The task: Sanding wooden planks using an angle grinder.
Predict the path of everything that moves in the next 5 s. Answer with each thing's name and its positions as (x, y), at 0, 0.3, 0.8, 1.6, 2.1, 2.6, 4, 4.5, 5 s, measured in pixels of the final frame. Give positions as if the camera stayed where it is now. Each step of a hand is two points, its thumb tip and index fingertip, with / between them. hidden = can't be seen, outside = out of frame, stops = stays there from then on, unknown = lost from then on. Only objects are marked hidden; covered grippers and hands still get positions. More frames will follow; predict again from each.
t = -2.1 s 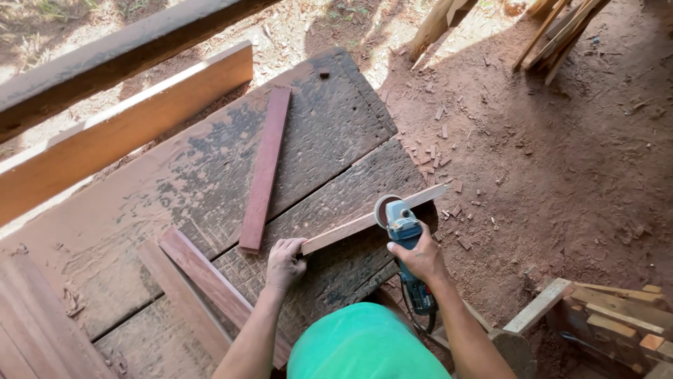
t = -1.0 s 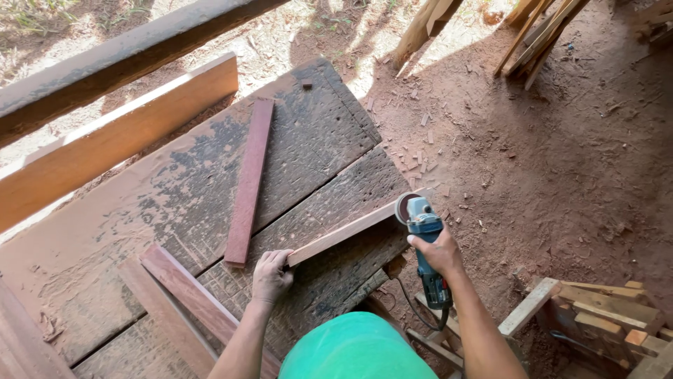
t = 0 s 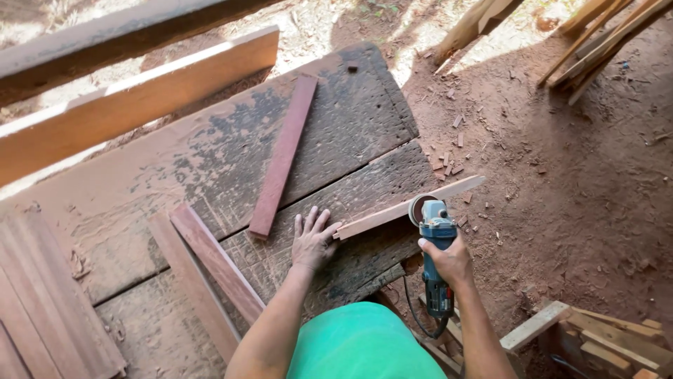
blue angle grinder: (437, 252) (411, 256) (377, 262) (389, 260) (451, 253) (385, 259) (440, 238) (397, 247) (453, 230)
right hand: (413, 243)/(435, 232) (388, 251)/(418, 232) (354, 261)/(386, 235) (372, 259)/(399, 233) (430, 240)/(451, 236) (367, 257)/(394, 232) (419, 231)/(442, 216) (384, 257)/(401, 228) (438, 219)/(461, 203)

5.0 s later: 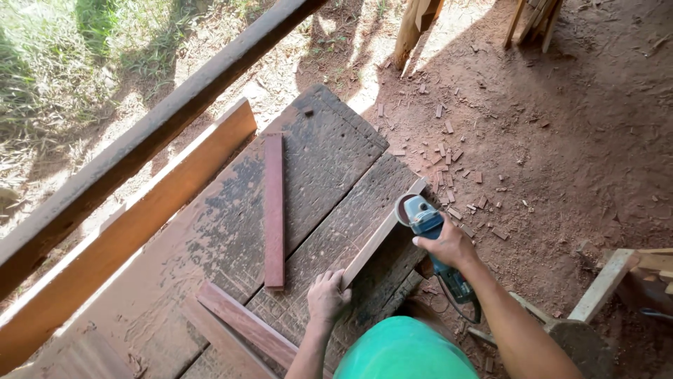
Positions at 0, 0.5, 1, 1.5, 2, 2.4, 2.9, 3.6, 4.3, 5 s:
blue angle grinder: (436, 244) (462, 220) (459, 220) (454, 205) (418, 186) (405, 215) (393, 266) (384, 284) (404, 200) (453, 142)
light brown wooden plank: (383, 233) (371, 237) (368, 226) (361, 232) (356, 237) (358, 234) (354, 242) stops
left hand: (346, 290)/(342, 271) (347, 299)/(334, 282) (350, 286)/(344, 274) (356, 299)/(337, 285) (350, 315)/(329, 305) (354, 315)/(334, 301) (355, 317)/(333, 303) (350, 327)/(325, 315) (348, 328)/(328, 314) (355, 319)/(320, 320)
right hand: (418, 239)/(437, 215) (447, 209)/(453, 205) (445, 214)/(454, 203) (442, 209)/(443, 192) (406, 193)/(405, 171) (389, 233)/(385, 199) (382, 284)/(373, 248) (374, 306)/(362, 269) (389, 220)/(384, 191) (438, 142)/(446, 129)

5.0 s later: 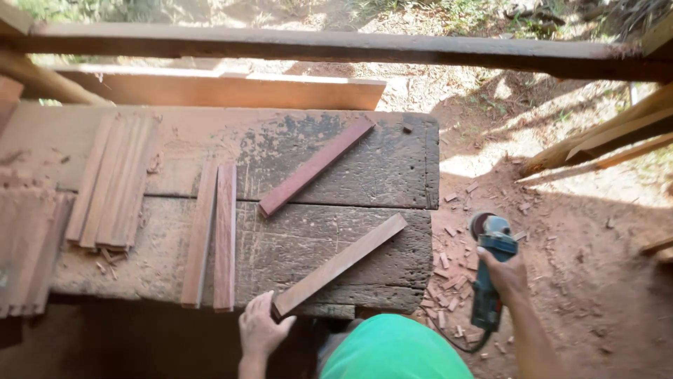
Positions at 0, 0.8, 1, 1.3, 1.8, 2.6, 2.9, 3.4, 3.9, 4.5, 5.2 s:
blue angle grinder: (492, 265) (499, 307) (487, 295) (449, 263) (432, 260) (373, 292) (348, 308) (391, 280) (415, 265) (425, 260) (432, 255)
light brown wooden plank: (341, 264) (333, 232) (347, 261) (347, 263) (354, 264) stops
left hand: (292, 319)/(269, 293) (327, 235)/(323, 234) (333, 260)/(342, 267) (353, 278)/(348, 275) (297, 316)/(293, 295) (303, 320)/(300, 297) (302, 320)/(298, 297) (300, 321)/(297, 298) (300, 320)/(297, 297) (296, 319)/(292, 297) (296, 318)/(286, 294)
right hand: (479, 254)/(496, 251) (489, 294)/(510, 292) (475, 282)/(492, 278) (430, 266)/(443, 246) (415, 257)/(427, 235) (350, 300)/(364, 267) (332, 318)/(345, 282) (370, 284)/(384, 255) (391, 268)/(409, 247) (406, 259)/(420, 239) (416, 248)/(430, 237)

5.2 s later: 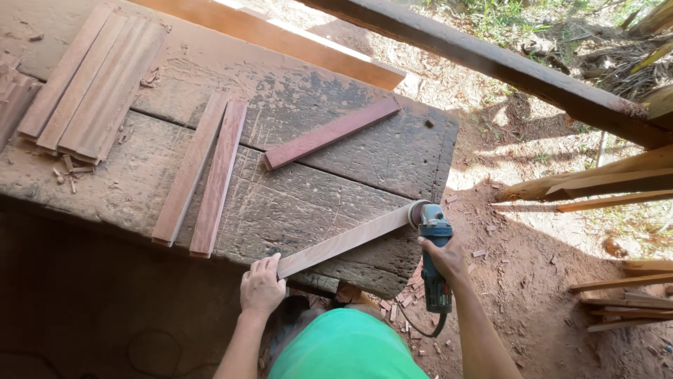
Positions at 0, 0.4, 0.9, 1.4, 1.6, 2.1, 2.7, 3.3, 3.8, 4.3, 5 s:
blue angle grinder: (434, 253) (417, 252) (386, 261) (388, 263) (406, 259) (443, 244) (400, 255) (360, 274) (401, 259) (445, 252) (423, 242)
light brown wooden plank: (351, 238) (346, 241) (350, 239) (348, 240) (349, 241) (351, 235) (351, 239) (351, 240) (344, 237) (336, 232) (346, 227)
left hand: (280, 280)/(275, 254) (279, 282)/(280, 259) (277, 281)/(280, 259) (276, 280)/(274, 258) (275, 280)/(274, 258) (282, 281)/(273, 257) (279, 278)/(281, 257) (280, 280)/(282, 258) (276, 282)/(277, 258) (277, 285)/(273, 262) (295, 271)/(294, 246)
right hand: (421, 242)/(436, 235) (392, 248)/(412, 237) (361, 261)/(381, 240) (369, 261)/(389, 237) (389, 255)/(406, 236) (430, 230)/(448, 224) (386, 249)/(408, 230) (354, 282)/(362, 253) (387, 257)/(406, 232) (431, 242)/(450, 232) (409, 235)/(425, 220)

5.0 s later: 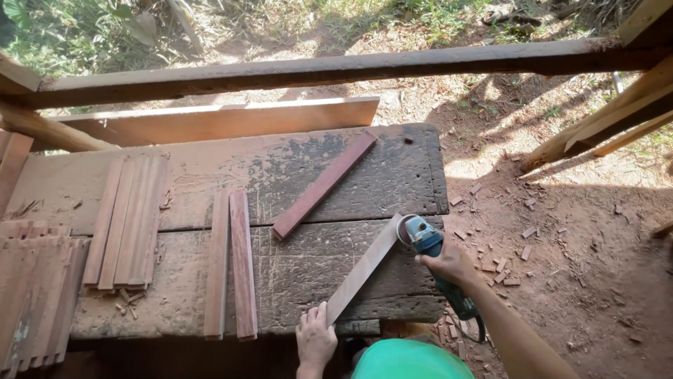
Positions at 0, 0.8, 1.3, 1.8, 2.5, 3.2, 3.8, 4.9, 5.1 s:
blue angle grinder: (436, 262) (403, 293) (405, 287) (449, 257) (455, 237) (395, 288) (447, 241) (405, 286) (394, 299)
light brown wooden plank: (365, 268) (369, 271) (367, 272) (371, 269) (378, 260) (376, 262) stops
right hand: (420, 260)/(432, 239) (390, 297)/(398, 263) (390, 293)/(396, 259) (426, 254)/(436, 236) (428, 239)/(444, 227) (376, 302)/(383, 270) (422, 249)/(432, 232) (382, 299)/(398, 274) (372, 312)/(386, 284)

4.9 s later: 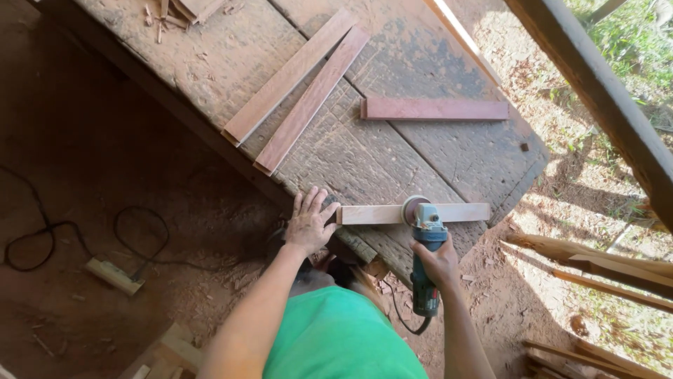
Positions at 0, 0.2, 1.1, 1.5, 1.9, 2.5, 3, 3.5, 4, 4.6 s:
blue angle grinder: (427, 253) (408, 251) (362, 249) (401, 251) (455, 256) (388, 254) (366, 250) (431, 258) (386, 251) (452, 254)
right hand: (402, 243)/(426, 239) (383, 243)/(408, 235) (338, 247)/(366, 226) (375, 244)/(398, 232) (432, 239)/(451, 241) (363, 251)/(391, 231) (345, 249)/(374, 226) (408, 243)/(431, 239) (371, 245)/(396, 229) (444, 241)/(469, 234)

